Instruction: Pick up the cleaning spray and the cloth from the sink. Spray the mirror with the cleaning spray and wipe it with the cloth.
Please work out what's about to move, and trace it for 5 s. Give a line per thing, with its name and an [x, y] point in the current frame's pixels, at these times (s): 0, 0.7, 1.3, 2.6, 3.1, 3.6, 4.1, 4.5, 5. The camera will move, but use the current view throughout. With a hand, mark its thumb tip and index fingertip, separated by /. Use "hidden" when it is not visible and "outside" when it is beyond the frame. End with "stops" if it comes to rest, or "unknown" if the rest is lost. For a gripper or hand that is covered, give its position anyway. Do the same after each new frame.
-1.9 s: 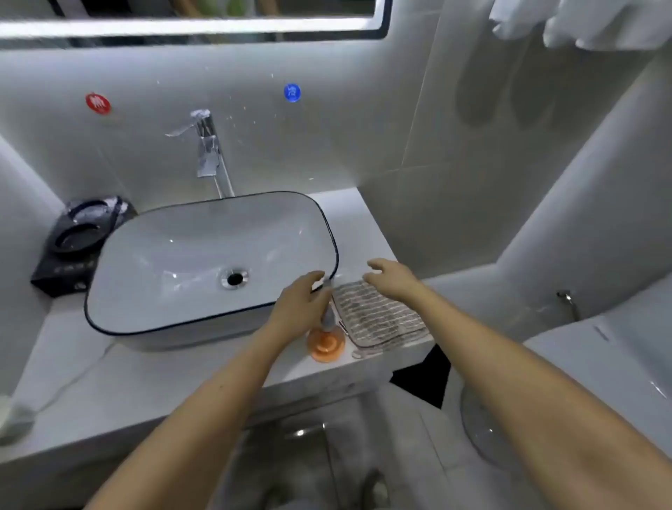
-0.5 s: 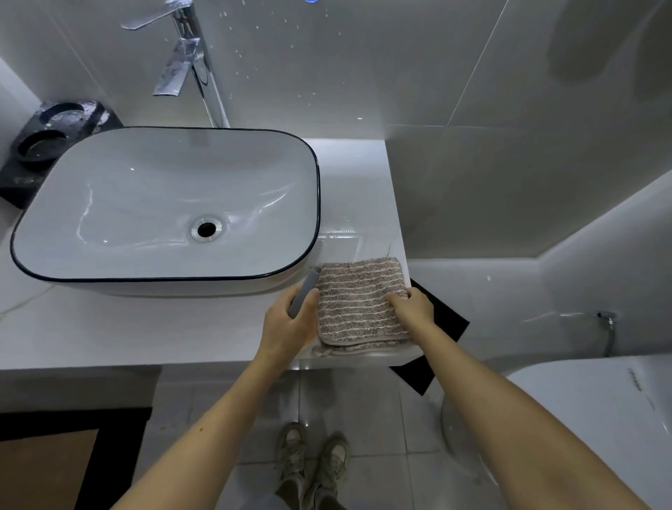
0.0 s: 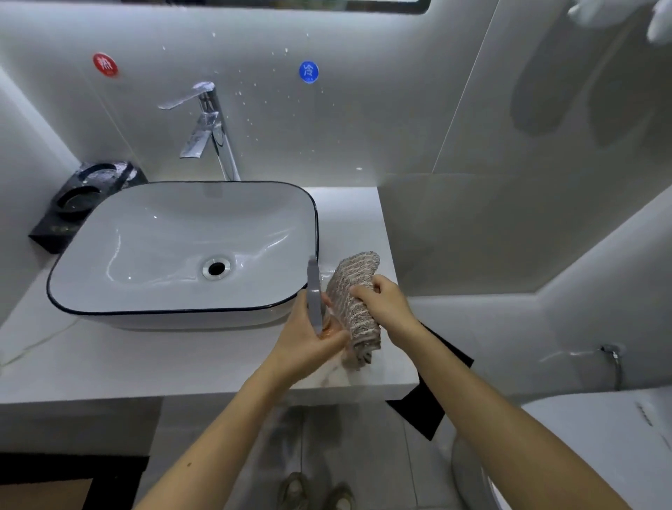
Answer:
orange spray bottle with grey trigger: [318, 319] [173, 265] [27, 139] outside outside outside outside outside outside
brown striped cloth: [355, 305] [275, 232] [112, 118] outside outside outside outside outside outside
left hand: [347, 328]/[331, 306] [188, 209]/[174, 238] [52, 101]/[41, 109] outside outside outside outside outside outside
right hand: [350, 287]/[363, 297] [269, 189]/[284, 198] [127, 76]/[146, 82] outside outside outside outside outside outside

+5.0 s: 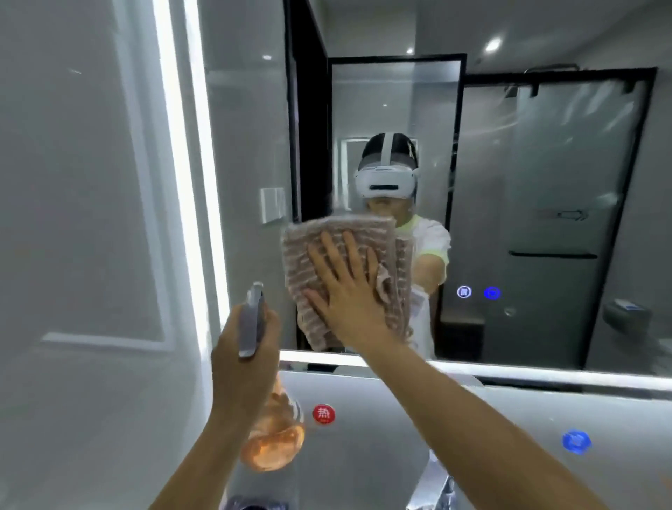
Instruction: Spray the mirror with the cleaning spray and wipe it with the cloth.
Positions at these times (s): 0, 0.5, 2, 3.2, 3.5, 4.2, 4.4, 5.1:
orange spray bottle with grey trigger: [270, 393] [280, 379] [356, 314] [189, 400] [214, 397] [227, 373] [262, 374] [578, 325]
brown striped cloth: [348, 282] [392, 299] [450, 304] [297, 265] [338, 305] [323, 251] [346, 269] [615, 282]
left hand: [271, 306]/[266, 330] [283, 298]/[283, 316] [376, 222]/[375, 243] [211, 302]/[211, 318] [236, 301]/[226, 322] [246, 281]/[240, 300] [276, 285]/[265, 311] [590, 205]/[618, 210]
right hand: [308, 284]/[316, 242] [359, 297]/[362, 257] [414, 290]/[431, 258] [252, 275]/[258, 221] [305, 313]/[311, 266] [277, 253]/[287, 199] [313, 273]/[323, 227] [576, 266]/[581, 230]

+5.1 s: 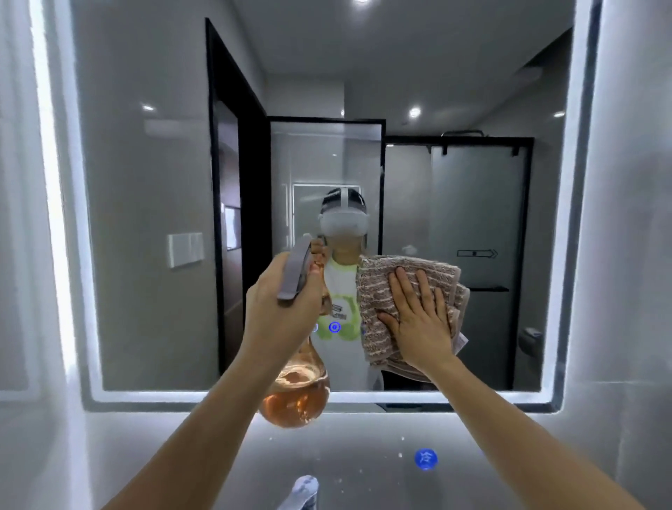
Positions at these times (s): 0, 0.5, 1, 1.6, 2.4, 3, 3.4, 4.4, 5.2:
orange spray bottle with grey trigger: [297, 349] [298, 328] [307, 330] [311, 326] [313, 308] [259, 313] [296, 293] [292, 311] [177, 265]
brown striped cloth: [413, 315] [393, 274] [404, 327] [404, 315] [410, 278] [345, 270] [399, 265] [387, 269] [286, 171]
left hand: [316, 262]/[319, 267] [316, 239]/[318, 247] [326, 238]/[326, 250] [337, 241]/[330, 262] [340, 231]/[335, 236] [281, 237]/[282, 243] [315, 214]/[317, 226] [306, 234]/[302, 236] [192, 183]/[195, 190]
right hand: [382, 304]/[395, 274] [361, 261]/[373, 223] [385, 318]/[392, 279] [381, 296]/[398, 265] [385, 251]/[411, 216] [310, 270]/[323, 227] [366, 238]/[389, 206] [352, 254]/[367, 212] [242, 152]/[254, 106]

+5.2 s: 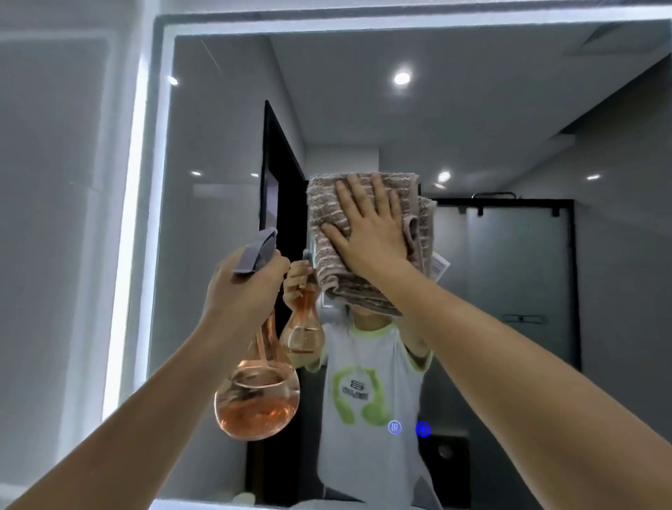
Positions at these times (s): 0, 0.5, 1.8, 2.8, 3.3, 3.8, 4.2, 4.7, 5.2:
orange spray bottle with grey trigger: [260, 351] [334, 338] [201, 442] outside outside outside outside outside outside
brown striped cloth: [370, 240] [387, 257] [287, 297] [296, 361] [421, 413] [562, 463] [503, 470] [452, 476] [632, 497]
left hand: [285, 257]/[285, 263] [357, 243]/[353, 253] [230, 331]/[234, 333] [199, 415]/[197, 427] [374, 449]/[377, 462] [486, 484]/[507, 484] [425, 496]/[451, 504] [431, 482]/[450, 508] [573, 456]/[561, 457]
right hand: [326, 219]/[340, 174] [354, 242]/[357, 197] [237, 305]/[237, 259] [247, 361]/[259, 311] [386, 415]/[393, 363] [509, 453]/[516, 398] [446, 462]/[457, 406] [411, 472]/[407, 418] [588, 462]/[600, 418]

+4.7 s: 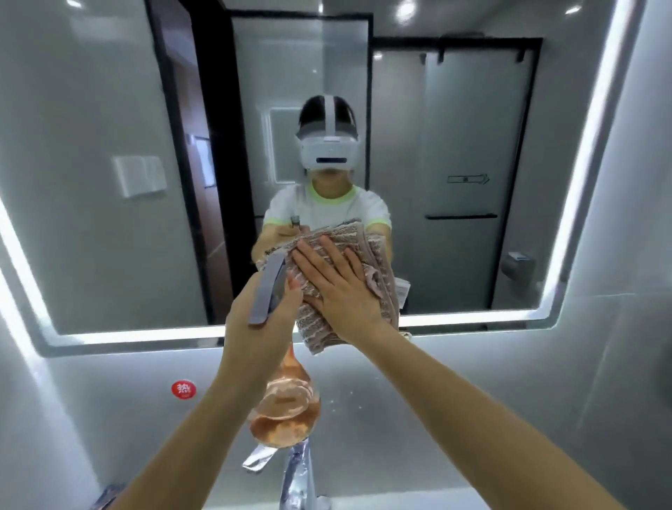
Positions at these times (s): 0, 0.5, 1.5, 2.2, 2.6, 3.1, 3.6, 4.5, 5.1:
orange spray bottle with grey trigger: [284, 364] [390, 329] [396, 296] [413, 324] [387, 304] [329, 287] [392, 312] [123, 374] [70, 448]
brown striped cloth: [338, 286] [476, 282] [481, 227] [467, 278] [490, 272] [416, 218] [493, 278] [312, 240] [269, 302]
left hand: [297, 282]/[304, 294] [414, 243]/[407, 248] [417, 218]/[411, 219] [430, 246]/[436, 253] [403, 231]/[410, 215] [342, 212]/[350, 210] [400, 241]/[413, 219] [137, 274]/[130, 305] [105, 334]/[105, 329]
right hand: [303, 287]/[301, 246] [449, 262]/[470, 230] [441, 197]/[478, 158] [433, 267]/[445, 232] [456, 250]/[475, 212] [366, 201]/[397, 152] [461, 259]/[477, 222] [255, 232]/[281, 178] [258, 319]/[221, 273]

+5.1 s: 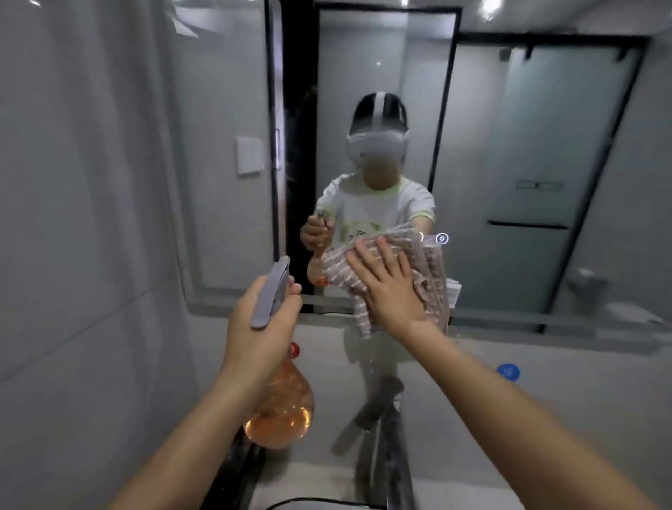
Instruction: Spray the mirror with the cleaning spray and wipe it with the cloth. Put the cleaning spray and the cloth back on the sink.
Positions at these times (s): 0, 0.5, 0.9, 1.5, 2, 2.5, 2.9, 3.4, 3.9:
orange spray bottle with grey trigger: [279, 368] [300, 420] [343, 483] outside outside outside outside outside outside
brown striped cloth: [388, 280] [424, 382] [508, 496] outside outside outside outside outside outside
left hand: [297, 283]/[303, 278] [324, 328]/[327, 323] [379, 403]/[386, 400] outside unknown
right hand: [372, 294]/[351, 248] [414, 349]/[417, 310] [485, 431]/[489, 382] outside outside outside outside outside outside

